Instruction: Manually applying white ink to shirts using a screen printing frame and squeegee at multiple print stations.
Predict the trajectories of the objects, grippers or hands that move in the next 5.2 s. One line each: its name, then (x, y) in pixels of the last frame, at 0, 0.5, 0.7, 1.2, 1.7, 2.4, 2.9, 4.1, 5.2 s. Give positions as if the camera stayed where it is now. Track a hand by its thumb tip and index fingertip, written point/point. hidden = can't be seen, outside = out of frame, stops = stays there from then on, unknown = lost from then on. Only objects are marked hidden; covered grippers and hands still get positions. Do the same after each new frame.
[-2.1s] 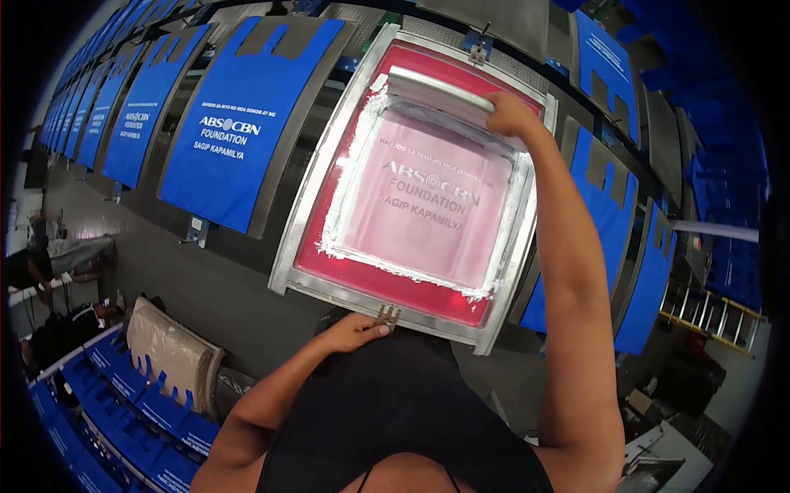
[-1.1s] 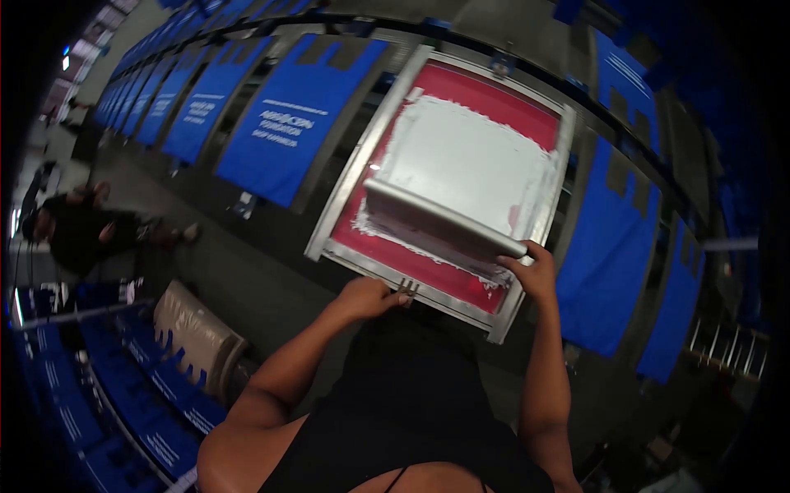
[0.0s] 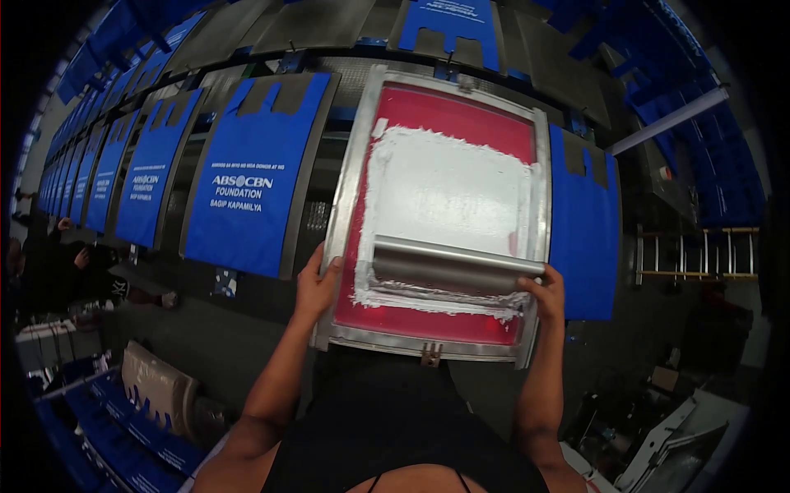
aluminum screen printing frame with red mesh: (442, 216) (568, 257) (572, 260) (571, 259) (579, 261) (520, 230) stops
metal squeegee: (457, 266) (584, 312) (588, 302) (588, 301) (596, 310) (537, 260) (534, 255) (534, 283) (541, 305)
left hand: (339, 259)/(329, 242) (500, 286)/(479, 257) (518, 289)/(495, 261) (528, 305)/(505, 276) (530, 291)/(509, 264) (455, 259)/(437, 250) (453, 254)/(438, 244) (486, 276)/(472, 249) (500, 309)/(507, 295)
right hand: (519, 281)/(525, 267) (624, 342)/(628, 329) (629, 330)/(630, 318) (626, 329)/(628, 315) (634, 336)/(636, 325) (583, 271)/(583, 262) (582, 266)/(581, 257) (585, 292)/(586, 280) (579, 317)/(577, 305)

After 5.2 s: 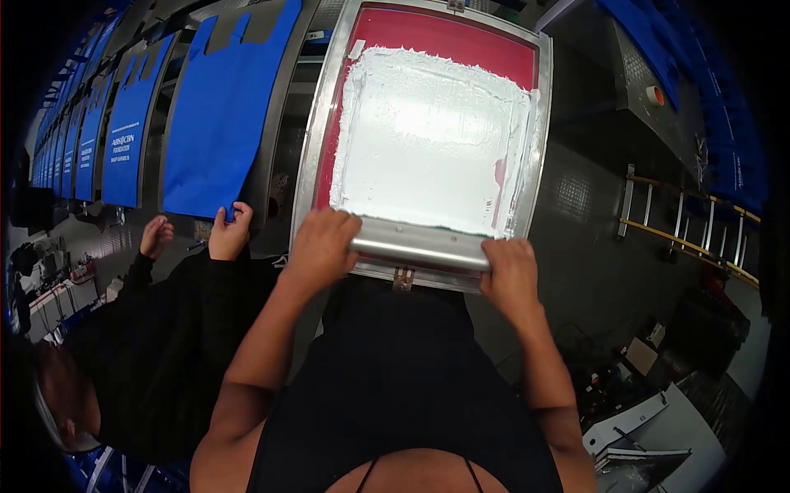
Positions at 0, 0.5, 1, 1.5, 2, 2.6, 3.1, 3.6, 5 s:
aluminum screen printing frame with red mesh: (428, 145) (428, 145) (428, 145) (428, 145) (428, 145) (428, 145) (422, 144) (428, 143) (395, 125)
metal squeegee: (418, 244) (418, 244) (424, 186) (443, 88) (424, 183) (431, 48) (422, 43) (418, 259) (409, 183)
left hand: (351, 246)/(356, 227) (353, 252)/(362, 233) (353, 186)/(357, 163) (390, 85)/(385, 71) (360, 189)/(366, 166) (363, 154)/(348, 145) (413, 296)/(408, 312) (414, 290)/(410, 309) (258, 210)/(250, 195)
right hand: (492, 270)/(487, 252) (482, 269)/(478, 253) (498, 215)/(491, 192) (511, 113)/(500, 93) (493, 210)/(484, 187) (517, 74)/(503, 60) (481, 64)/(467, 48) (453, 277)/(440, 254) (489, 213)/(495, 198)

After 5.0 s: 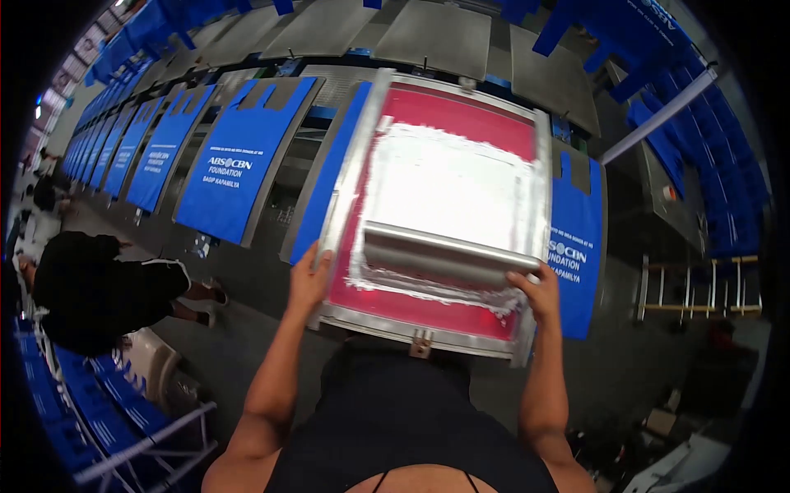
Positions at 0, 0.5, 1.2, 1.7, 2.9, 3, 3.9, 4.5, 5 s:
metal squeegee: (449, 253) (451, 252) (451, 256) (438, 287) (435, 309) (433, 320) (448, 226) (435, 289) (461, 145)
left hand: (327, 252)/(321, 242) (332, 242)/(328, 234) (337, 242)/(331, 236) (345, 257)/(333, 228) (371, 308)/(379, 296) (372, 317)/(384, 303) (396, 225)/(401, 211) (374, 285)/(386, 273) (417, 140)/(414, 116)
right hand: (511, 277)/(516, 267) (510, 272)/(515, 261) (511, 276)/(516, 264) (511, 311)/(513, 298) (492, 338)/(487, 317) (486, 345)/(482, 323) (501, 252)/(497, 234) (494, 315)/(483, 296) (517, 165)/(506, 151)

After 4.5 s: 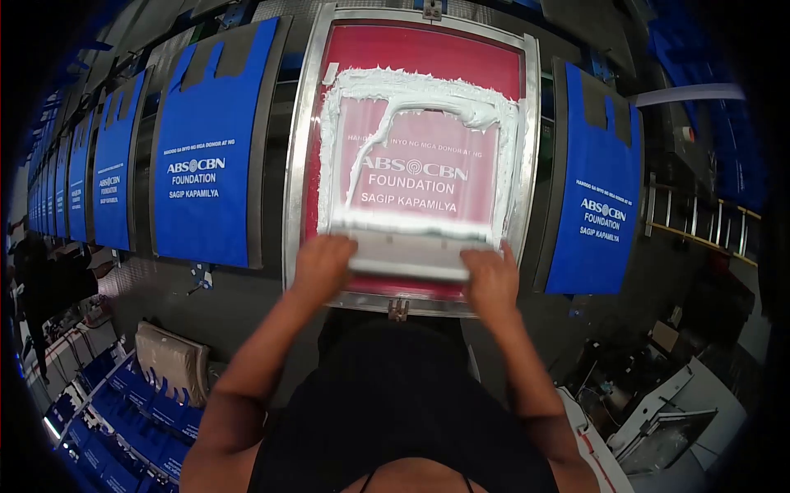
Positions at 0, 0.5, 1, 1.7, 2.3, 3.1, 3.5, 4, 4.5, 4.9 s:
aluminum screen printing frame with red mesh: (416, 160) (416, 160) (412, 162) (417, 160) (417, 150) (635, 246) (661, 274) (659, 236) (664, 242) (663, 247)
metal squeegee: (409, 255) (420, 74) (408, 64) (409, 289) (412, 212) (611, 309) (648, 318) (648, 275) (650, 287) (650, 293)
left hand: (341, 261)/(350, 248) (357, 80)/(348, 49) (407, 322)/(409, 329) (409, 318)/(403, 334) (294, 231)/(292, 228) (579, 260)/(572, 232) (654, 274)/(651, 250) (654, 227)/(652, 209) (648, 264)/(649, 246) (645, 264)/(644, 247)
right hand: (478, 275)/(464, 255) (499, 93)/(483, 72) (469, 78)/(454, 59) (444, 308)/(435, 287) (479, 234)/(487, 219) (628, 359)/(640, 349) (657, 357)/(661, 349) (658, 310)/(662, 304) (654, 322)/(659, 317) (650, 324)/(654, 319)

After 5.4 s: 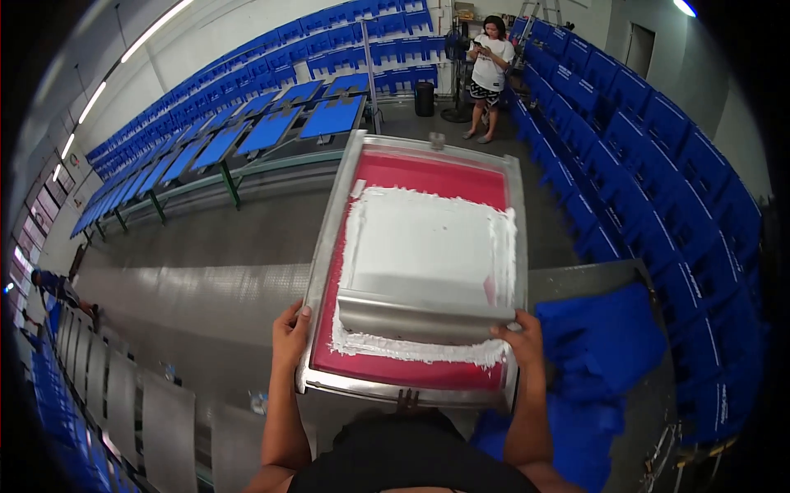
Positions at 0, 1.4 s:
aluminum screen printing frame with red mesh: (422, 267) (383, 276)
metal squeegee: (426, 319) (401, 320)
right hand: (493, 330)/(498, 319) (459, 336)/(465, 325)

